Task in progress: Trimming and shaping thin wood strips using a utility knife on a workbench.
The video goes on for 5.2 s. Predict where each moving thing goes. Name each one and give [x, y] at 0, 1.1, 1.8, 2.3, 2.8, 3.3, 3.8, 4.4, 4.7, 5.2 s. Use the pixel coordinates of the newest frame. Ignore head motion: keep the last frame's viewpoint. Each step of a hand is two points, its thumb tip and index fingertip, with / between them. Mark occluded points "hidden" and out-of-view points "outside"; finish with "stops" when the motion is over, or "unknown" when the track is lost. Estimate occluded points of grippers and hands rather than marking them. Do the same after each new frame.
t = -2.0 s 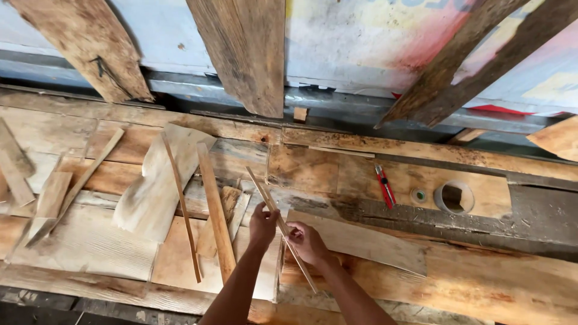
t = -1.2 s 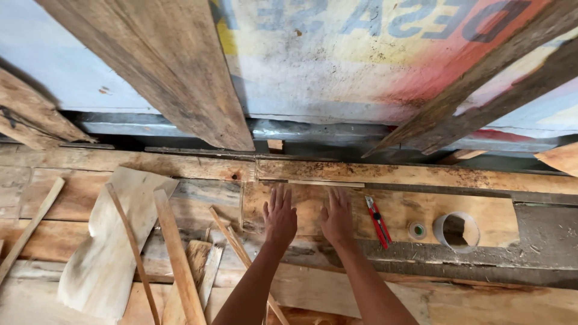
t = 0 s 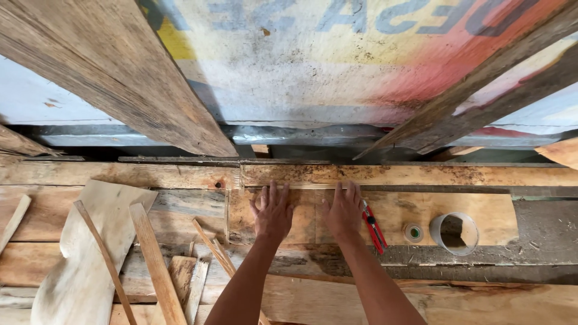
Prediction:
left hand: [291, 205]/[287, 182] [290, 207]/[285, 183] [292, 206]/[287, 183] [299, 205]/[290, 181] [308, 208]/[292, 182] [328, 214]/[327, 188] [331, 217]/[328, 191] [343, 209]/[336, 185] [344, 207]/[333, 187] [347, 205]/[336, 183]
right hand: [324, 200]/[341, 181] [323, 197]/[338, 177] [319, 201]/[334, 177] [318, 199]/[338, 175] [318, 200]/[338, 177] [329, 204]/[336, 180] [357, 225]/[371, 207] [366, 233]/[373, 221] [369, 230]/[374, 223] [371, 225]/[376, 219]

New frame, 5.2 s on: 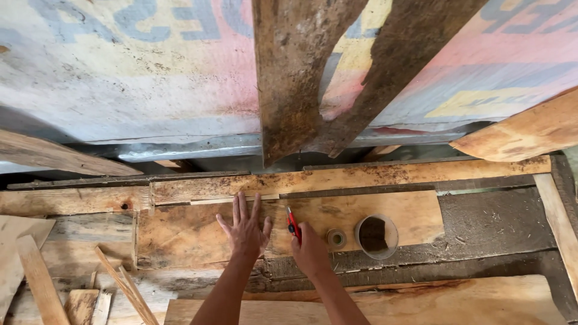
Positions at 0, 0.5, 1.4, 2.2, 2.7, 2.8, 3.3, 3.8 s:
red utility knife: [294, 225] [278, 221] [271, 217] [268, 215] [269, 214] [268, 213] [268, 217] [265, 220]
left hand: [269, 216]/[257, 193] [269, 216]/[255, 194] [275, 220]/[271, 197] stops
right hand: [293, 236]/[299, 229] [287, 232]/[295, 208] [282, 232]/[287, 204] [282, 230]/[287, 203] [284, 230]/[289, 203] [283, 228]/[288, 202] [281, 232]/[286, 203] [280, 235]/[285, 202]

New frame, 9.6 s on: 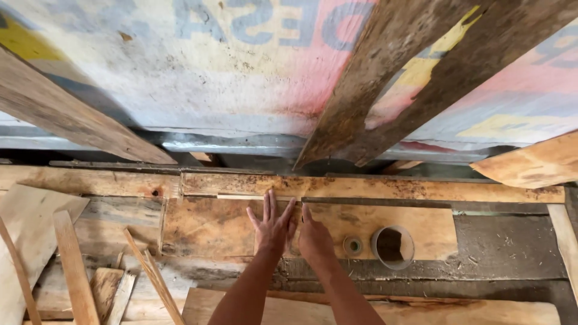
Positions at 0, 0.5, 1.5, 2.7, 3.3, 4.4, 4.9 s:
red utility knife: [303, 214] [305, 214] [407, 220] [376, 223] [339, 209] [318, 208] [318, 208]
round translucent plastic tub: [393, 247] [393, 247] [388, 244] [373, 279] stops
left hand: [296, 218]/[293, 196] [296, 218]/[294, 196] [296, 213]/[295, 192] [296, 210]/[286, 190] stops
right hand: [306, 231]/[309, 203] [306, 235]/[309, 207] [401, 227]/[407, 230] [377, 230]/[379, 224] [346, 214]/[339, 202] [328, 213]/[319, 203] [327, 212]/[319, 203]

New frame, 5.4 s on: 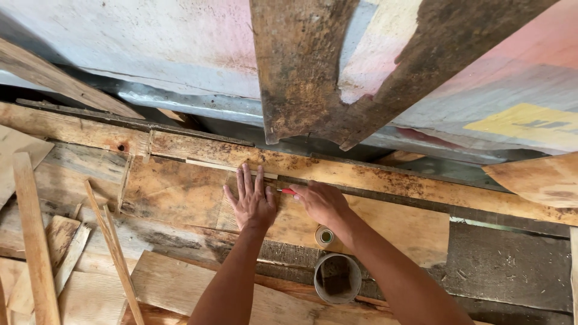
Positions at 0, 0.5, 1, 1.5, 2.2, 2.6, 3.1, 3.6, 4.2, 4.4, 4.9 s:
red utility knife: [290, 192] [290, 191] [301, 193] [311, 195] [340, 200] [338, 202] [339, 200] [358, 204] [368, 207] stops
left hand: [266, 189]/[258, 166] [266, 188]/[258, 165] [266, 188]/[258, 165] [266, 187]/[258, 165] [268, 187]/[260, 164] [276, 188]/[263, 168] [303, 190]/[262, 166] [303, 191]/[264, 165] [301, 188]/[278, 165] [317, 196]/[317, 171] [340, 200]/[337, 178]
right hand: [300, 198]/[294, 188] [303, 199]/[296, 189] [312, 198]/[306, 190] [319, 203]/[314, 193] [347, 206]/[345, 197] [348, 208]/[342, 197] [347, 206]/[342, 195] [367, 212]/[362, 199] [379, 213]/[372, 204] stops

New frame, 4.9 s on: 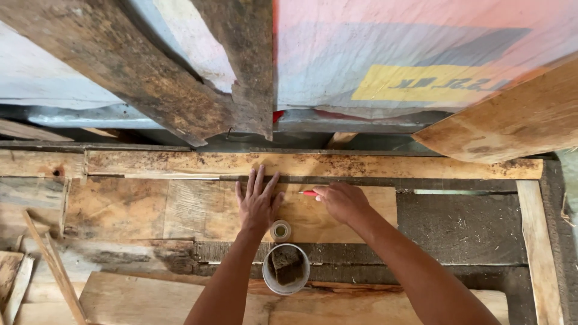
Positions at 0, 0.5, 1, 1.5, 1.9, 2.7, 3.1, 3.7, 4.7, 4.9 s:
red utility knife: [312, 193] [327, 193] [339, 193] [364, 193] [370, 195] [373, 192] [358, 192] [356, 191] [372, 191] [373, 191]
left hand: [282, 191]/[277, 170] [283, 192]/[277, 171] [284, 191]/[278, 170] [285, 191]/[279, 170] [286, 193]/[278, 171] [331, 190]/[299, 157] stops
right hand: [319, 196]/[315, 188] [339, 198]/[332, 191] [349, 198]/[343, 190] [373, 199]/[367, 191] [379, 200]/[373, 191] [379, 197]/[372, 190] [366, 198]/[359, 188] [366, 196]/[358, 187] [383, 193]/[375, 189] [386, 194]/[374, 189]

